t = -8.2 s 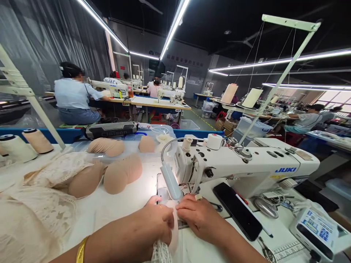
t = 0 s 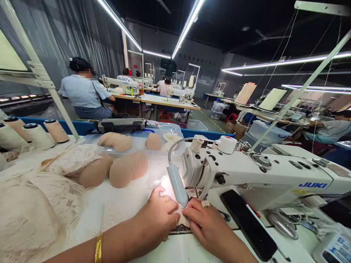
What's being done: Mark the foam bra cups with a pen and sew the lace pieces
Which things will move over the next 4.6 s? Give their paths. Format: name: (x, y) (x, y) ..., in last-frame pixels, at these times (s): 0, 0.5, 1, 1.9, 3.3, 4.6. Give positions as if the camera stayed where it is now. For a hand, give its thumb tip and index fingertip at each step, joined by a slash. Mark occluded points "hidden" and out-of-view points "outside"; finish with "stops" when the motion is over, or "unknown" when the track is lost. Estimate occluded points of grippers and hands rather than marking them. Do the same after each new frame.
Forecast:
foam bra cup covered with lace: (174, 205) (170, 181) (166, 182) stops
sheer cream lace piece: (117, 212) (117, 212) outside outside outside (123, 257)
beige foam bra cup: hidden hidden hidden hidden (123, 223) (142, 240)
right hand: (194, 217)/(185, 221) (190, 209)/(180, 207) (197, 205)/(192, 203) outside (170, 213)/(164, 225) (162, 260)/(152, 247)

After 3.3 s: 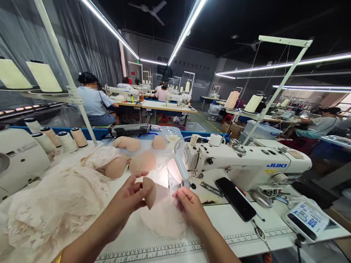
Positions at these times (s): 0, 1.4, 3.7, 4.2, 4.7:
sheer cream lace piece: (163, 212) (153, 209) (171, 172) (175, 186) (155, 218)
beige foam bra cup: (149, 192) (160, 209) hidden (176, 191) (162, 223)
left hand: (150, 180)/(147, 172) (155, 215)/(155, 201) unknown
right hand: (178, 188)/(174, 199) (174, 222)/(167, 211) (193, 195)/(183, 189) (183, 192)/(181, 188) (171, 224)/(168, 212)

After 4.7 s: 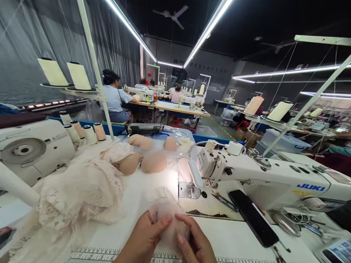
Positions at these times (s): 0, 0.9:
beige foam bra cup: (171, 228) (179, 229)
left hand: (174, 212)/(177, 206) (173, 229)/(178, 210)
right hand: (181, 231)/(177, 216) (201, 211)/(195, 204)

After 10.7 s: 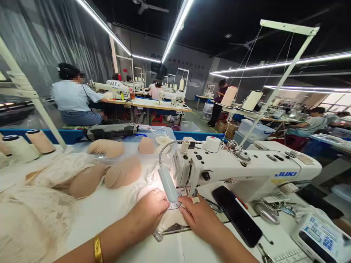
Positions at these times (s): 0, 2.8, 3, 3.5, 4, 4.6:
sheer cream lace piece: hidden (87, 172) outside outside (148, 226) outside
black thread snips: hidden hidden (186, 236) outside (185, 234) hidden
left hand: (167, 203)/(170, 210) (72, 168)/(87, 160) outside/(136, 223) outside/(152, 216) (135, 211)/(142, 194) (104, 190)/(106, 185)
right hand: (183, 206)/(178, 202) (209, 201)/(203, 204) (184, 243)/(182, 243) outside (190, 240)/(189, 225) (166, 227)/(166, 230)

